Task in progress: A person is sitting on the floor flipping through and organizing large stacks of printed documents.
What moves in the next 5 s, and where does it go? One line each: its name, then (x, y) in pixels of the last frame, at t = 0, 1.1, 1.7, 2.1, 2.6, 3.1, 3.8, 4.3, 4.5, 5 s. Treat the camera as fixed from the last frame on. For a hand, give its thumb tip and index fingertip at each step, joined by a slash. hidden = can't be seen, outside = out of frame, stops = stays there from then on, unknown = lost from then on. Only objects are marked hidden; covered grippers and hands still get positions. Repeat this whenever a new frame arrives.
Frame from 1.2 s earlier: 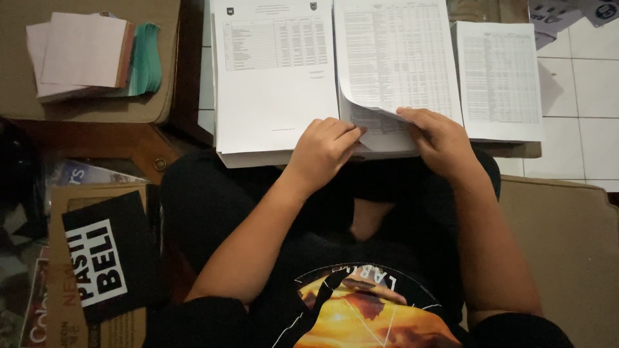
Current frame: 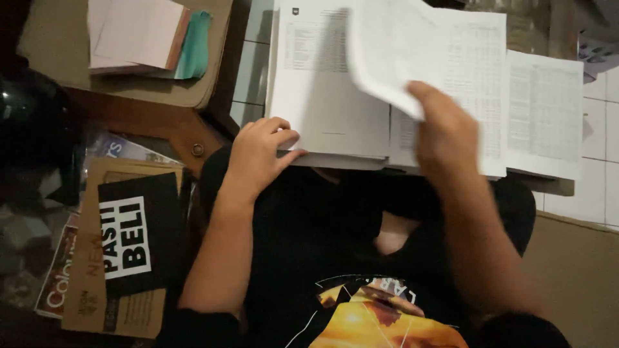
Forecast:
bundle of printed table sheets: (401, 48) (334, 72) stops
bundle of printed table sheets: hidden (559, 59) (460, 78) (461, 78) (458, 73) (460, 75) stops
left hand: (301, 151)/(296, 140) (426, 154)/(416, 128) (417, 174)/(412, 154) (421, 175)/(423, 140) (421, 173)/(411, 155) (388, 148)/(385, 144) (385, 158)/(392, 144) (381, 158)/(391, 132) (393, 154)/(403, 148) (408, 158)/(407, 149)
right hand: (425, 112)/(411, 90) (618, 96)/outside (466, 150)/(446, 126) (465, 152)/(448, 131) (459, 149)/(449, 125) (469, 146)/(454, 127) (465, 146)/(454, 127) (459, 136)/(455, 126) (460, 135)/(454, 124) (469, 149)/(453, 127)

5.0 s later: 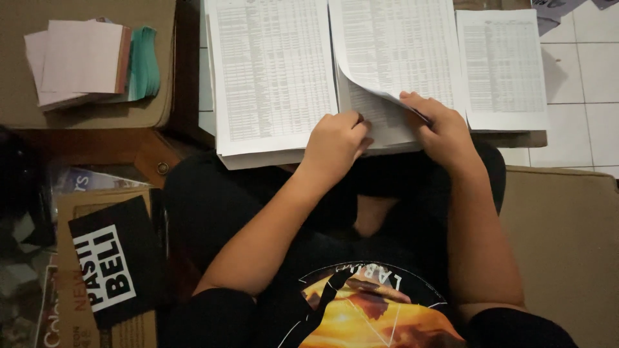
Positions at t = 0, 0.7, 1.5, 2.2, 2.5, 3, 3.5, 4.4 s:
bundle of printed table sheets: (395, 53) (396, 55) (394, 58) (395, 64) (395, 65) (395, 64) (390, 54) (275, 68)
left hand: (366, 141)/(362, 133) (397, 149)/(376, 119) (357, 117)/(361, 122) (350, 138)/(355, 130) (340, 146)/(348, 131) (348, 136)/(350, 132) (326, 115)/(328, 109) (254, 136)/(252, 133)
right hand: (419, 122)/(400, 103) (419, 122)/(400, 104) (398, 141)/(392, 110) (392, 125)/(398, 106) (394, 125)/(399, 106) (387, 130)/(394, 111) (408, 119)/(398, 107) (273, 149)/(274, 118)

